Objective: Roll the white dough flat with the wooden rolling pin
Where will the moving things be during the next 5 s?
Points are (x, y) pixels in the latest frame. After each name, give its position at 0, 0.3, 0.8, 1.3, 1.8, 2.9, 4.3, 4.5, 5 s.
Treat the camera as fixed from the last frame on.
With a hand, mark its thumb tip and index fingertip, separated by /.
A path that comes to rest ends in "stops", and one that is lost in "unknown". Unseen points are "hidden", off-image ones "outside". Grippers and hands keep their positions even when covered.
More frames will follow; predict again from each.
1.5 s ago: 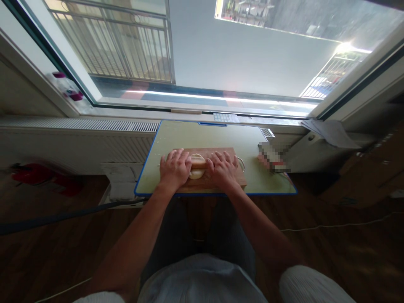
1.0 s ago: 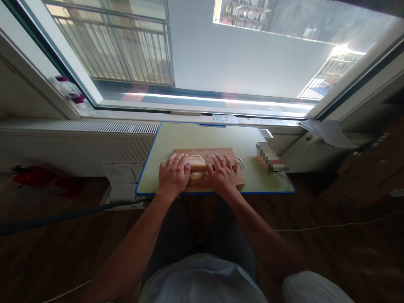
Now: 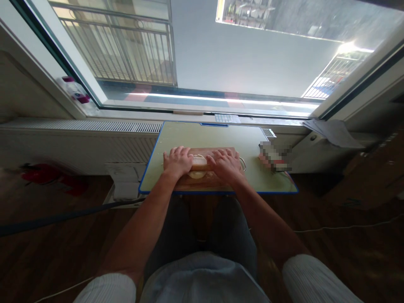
wooden rolling pin: (200, 167) (200, 167) (200, 164) (200, 160) (199, 158) (200, 165) (199, 156) stops
left hand: (191, 155)/(190, 149) (190, 154)/(189, 150) (190, 149)/(189, 146) (187, 143)/(187, 145) (186, 140)/(186, 142) (190, 155)/(190, 152) (187, 142)/(187, 143) (185, 139)/(187, 142) (187, 144)/(188, 147)
right hand: (208, 156)/(211, 152) (210, 158)/(215, 153) (209, 152)/(212, 149) (207, 146)/(211, 145) (207, 143)/(212, 143) (211, 156)/(213, 154) (206, 146)/(208, 146) (205, 144)/(208, 143) (206, 148)/(209, 150)

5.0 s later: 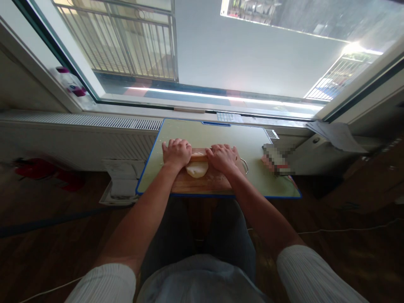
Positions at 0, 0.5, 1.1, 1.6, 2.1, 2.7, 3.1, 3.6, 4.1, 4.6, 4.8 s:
wooden rolling pin: (199, 158) (201, 165) (202, 172) (202, 167) (204, 173) (202, 166) (202, 171) (203, 167) (203, 167) (203, 175) (204, 175)
left hand: (188, 144)/(188, 147) (191, 157)/(191, 158) (190, 177)/(188, 164) (190, 166)/(189, 156) (190, 179)/(187, 164) (191, 162)/(190, 153) (189, 175)/(187, 161) (190, 164)/(189, 153) (190, 163)/(189, 153) (188, 185)/(186, 168) (189, 186)/(186, 169)
right hand: (208, 148)/(211, 151) (210, 162)/(213, 159) (215, 181)/(217, 168) (209, 170)/(215, 159) (210, 182)/(217, 168) (208, 165)/(213, 156) (208, 179)/(215, 165) (209, 169)/(214, 158) (209, 169)/(213, 158) (209, 190)/(216, 173) (210, 192)/(216, 175)

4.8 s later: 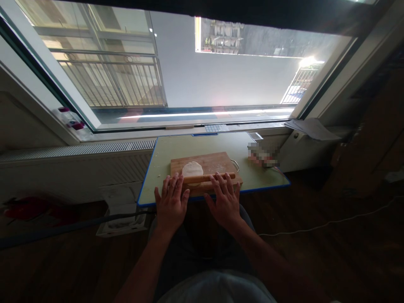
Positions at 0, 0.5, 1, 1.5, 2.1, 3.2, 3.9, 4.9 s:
wooden rolling pin: (199, 178) (197, 173) (196, 170) (197, 171) (197, 172) (195, 169) (195, 171) (196, 174)
left hand: (187, 190)/(183, 175) (187, 177)/(183, 166) (185, 167)/(183, 161) (185, 169)/(183, 163) (184, 176)/(183, 166) (184, 164)/(183, 159) (185, 174)/(182, 164) (186, 180)/(182, 168)
right hand: (207, 193)/(210, 177) (205, 179)/(208, 166) (201, 166)/(204, 160) (201, 174)/(205, 163) (203, 180)/(206, 166) (201, 165)/(203, 158) (203, 175)/(206, 163) (204, 181)/(207, 167)

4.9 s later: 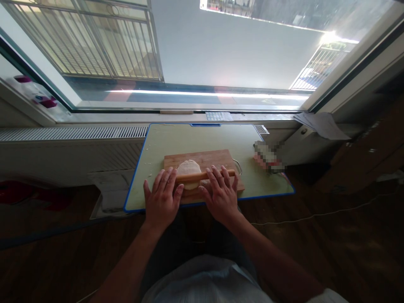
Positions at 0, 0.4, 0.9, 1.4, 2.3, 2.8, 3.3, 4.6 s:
wooden rolling pin: (193, 178) (192, 171) (190, 164) (191, 167) (193, 177) (195, 182) (196, 184) (196, 186)
left hand: (181, 186)/(177, 169) (181, 170)/(178, 159) (180, 155)/(180, 151) (180, 160)/(181, 156) (180, 187)/(178, 170) (180, 195)/(178, 182) (184, 196)/(179, 180) (182, 201)/(180, 183)
right hand: (202, 187)/(206, 170) (200, 173)/(204, 160) (197, 156)/(200, 158) (198, 162)/(202, 156) (202, 187)/(207, 170) (207, 188)/(210, 175) (206, 193)/(210, 177) (207, 196)/(212, 179)

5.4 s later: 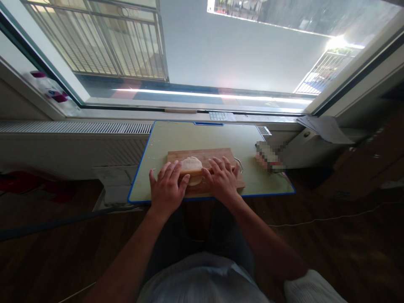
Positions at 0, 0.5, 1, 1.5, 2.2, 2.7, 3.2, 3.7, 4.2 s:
wooden rolling pin: (195, 173) (195, 171) (196, 178) (196, 172) (194, 162) (195, 170) (197, 175) (196, 177) (196, 172)
left hand: (187, 175)/(183, 162) (186, 169)/(183, 158) (186, 190)/(183, 172) (186, 170)/(183, 157) (185, 153)/(183, 149) (185, 167)/(183, 156) (185, 185)/(182, 169) (184, 189)/(181, 171) (185, 177)/(182, 162)
right hand: (205, 168)/(208, 160) (204, 166)/(208, 158) (209, 187)/(213, 172) (208, 170)/(210, 160) (203, 153)/(207, 149) (206, 169)/(209, 158) (209, 184)/(213, 169) (209, 187)/(212, 172) (207, 177)/(211, 164)

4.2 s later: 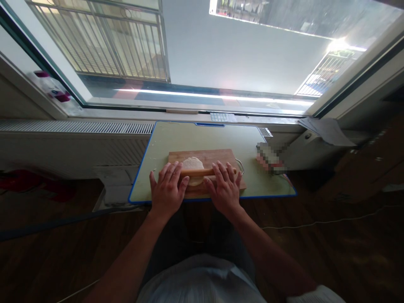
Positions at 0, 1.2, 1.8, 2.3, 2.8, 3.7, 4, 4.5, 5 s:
wooden rolling pin: (197, 173) (197, 178) (198, 180) (198, 177) (197, 171) (196, 163) (195, 160) (195, 159) (195, 166)
left hand: (187, 177)/(183, 163) (184, 191)/(182, 174) (182, 195)/(181, 181) (184, 188)/(182, 173) (186, 174)/(183, 161) (186, 156)/(185, 151) (185, 150)/(184, 148) (184, 147)/(185, 147) (185, 158)/(185, 154)
right hand: (208, 179)/(212, 165) (208, 190)/(213, 173) (210, 195)/(215, 178) (209, 188)/(214, 173) (206, 177)/(211, 163) (203, 156)/(207, 152) (202, 150)/(206, 150) (203, 148)/(206, 147) (205, 160)/(208, 154)

